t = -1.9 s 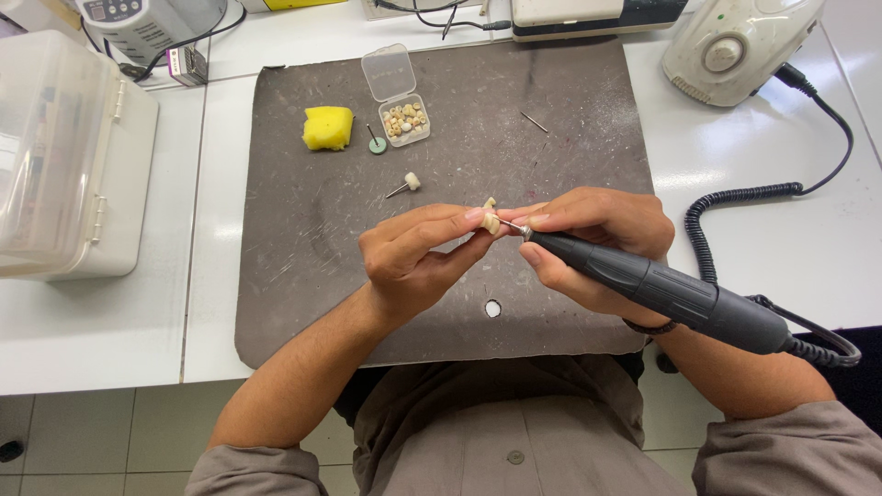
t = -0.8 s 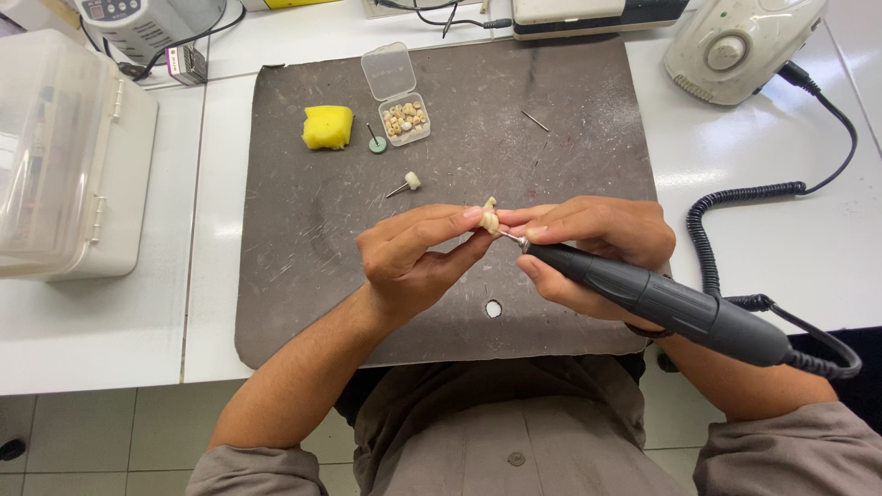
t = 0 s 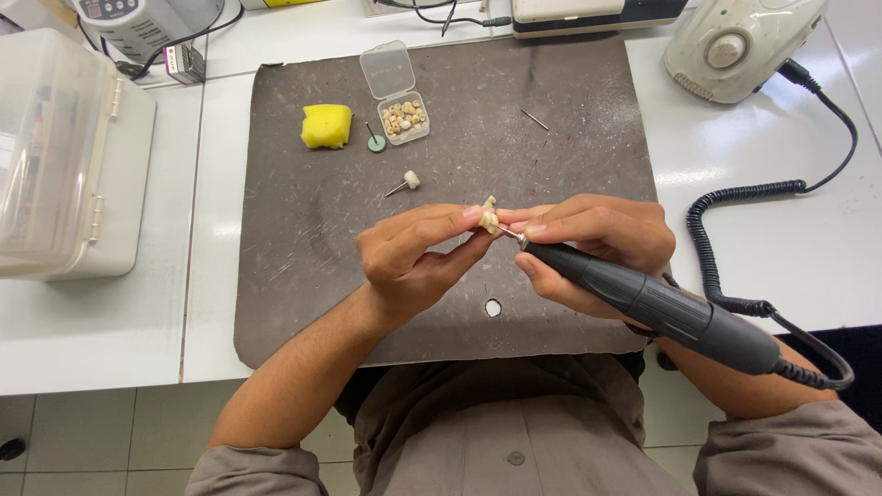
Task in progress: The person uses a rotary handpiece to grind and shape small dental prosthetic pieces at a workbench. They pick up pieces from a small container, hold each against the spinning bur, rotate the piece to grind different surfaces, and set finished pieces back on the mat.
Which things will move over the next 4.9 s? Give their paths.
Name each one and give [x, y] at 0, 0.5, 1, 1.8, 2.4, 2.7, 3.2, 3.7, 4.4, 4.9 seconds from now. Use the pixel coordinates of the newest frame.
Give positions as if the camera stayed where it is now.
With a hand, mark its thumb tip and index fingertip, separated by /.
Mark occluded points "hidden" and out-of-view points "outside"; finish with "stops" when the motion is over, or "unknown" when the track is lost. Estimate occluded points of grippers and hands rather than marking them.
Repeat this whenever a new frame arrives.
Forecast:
dark gray rotary handpiece: [650, 302] [661, 292] [659, 295] [649, 301] [647, 303] [653, 295] [649, 298] [647, 296] [648, 290] [648, 276]
small ivory dental bridge: [489, 216] [492, 215] [492, 213] [491, 212] [490, 212] [492, 213] [491, 212] [490, 212] [486, 205] [490, 198]
left hand: [494, 232]/[479, 212] [495, 232]/[485, 212] [495, 230]/[485, 208] [495, 227]/[481, 206] [494, 226]/[483, 207] [495, 228]/[485, 208] [496, 227]/[485, 207] [494, 225]/[481, 201] [489, 217]/[477, 186] [491, 217]/[484, 183]
right hand: [522, 258]/[532, 231] [530, 248]/[537, 225] [527, 251]/[535, 228] [520, 253]/[528, 229] [516, 256]/[524, 232] [525, 249]/[533, 226] [522, 255]/[531, 230] [524, 247]/[532, 222] [527, 242]/[537, 216] [532, 230]/[544, 206]

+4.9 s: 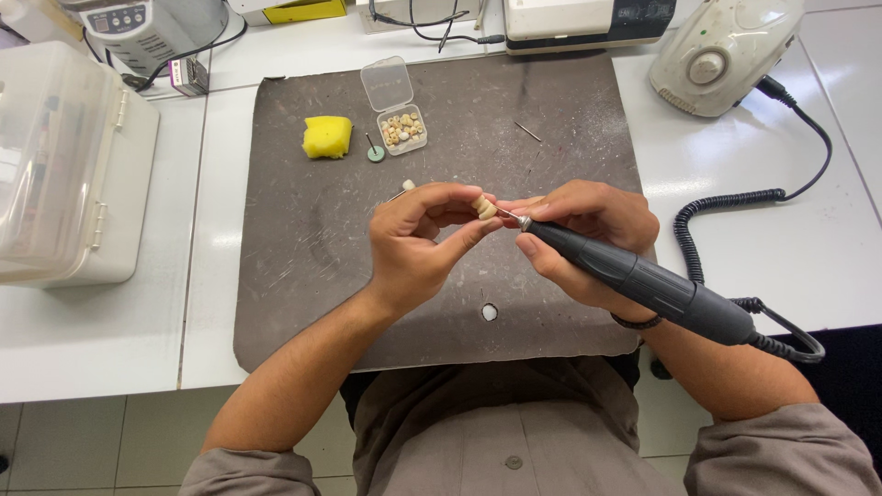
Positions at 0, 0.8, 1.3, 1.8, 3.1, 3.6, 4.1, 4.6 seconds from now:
dark gray rotary handpiece: [638, 280] [633, 281] [630, 284] [629, 285] [626, 289] stops

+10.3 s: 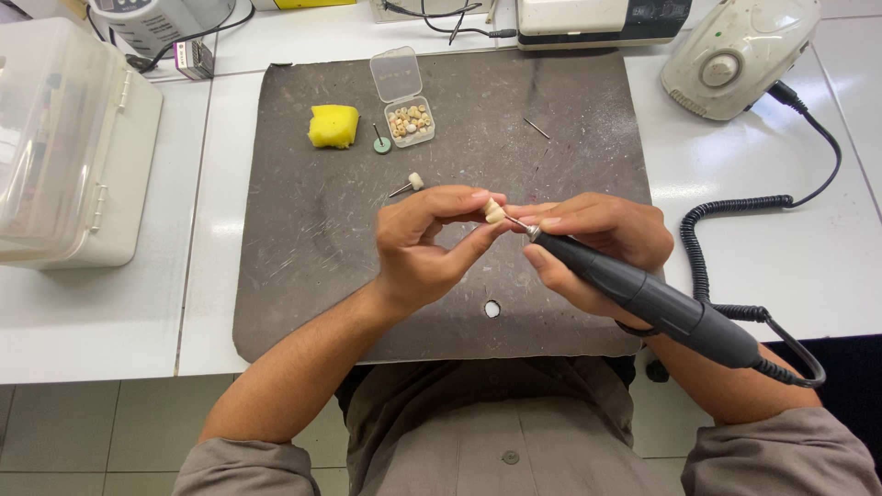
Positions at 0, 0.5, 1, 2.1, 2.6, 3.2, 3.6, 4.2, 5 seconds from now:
dark gray rotary handpiece: [645, 296] [646, 285] [640, 287] [626, 256] [605, 265] [611, 288] [684, 254] [673, 271] [666, 273]
small ivory dental bridge: [493, 211] [488, 182] [497, 183] [512, 192] [513, 199] [507, 200] [509, 199] [507, 207] [506, 208]
left hand: [498, 226]/[491, 197] [469, 185]/[493, 159] [484, 194]/[496, 174] [494, 198]/[507, 166] [502, 224]/[513, 187] [493, 209]/[510, 185] [495, 213]/[508, 190] [495, 223]/[504, 202] [494, 225]/[503, 203]
right hand: [531, 247]/[545, 223] [539, 237]/[554, 211] [533, 238]/[548, 212] [534, 199]/[566, 159] [525, 212]/[565, 177] [535, 236]/[551, 198] [554, 220]/[563, 200] [542, 235]/[556, 215] [534, 236]/[545, 218]

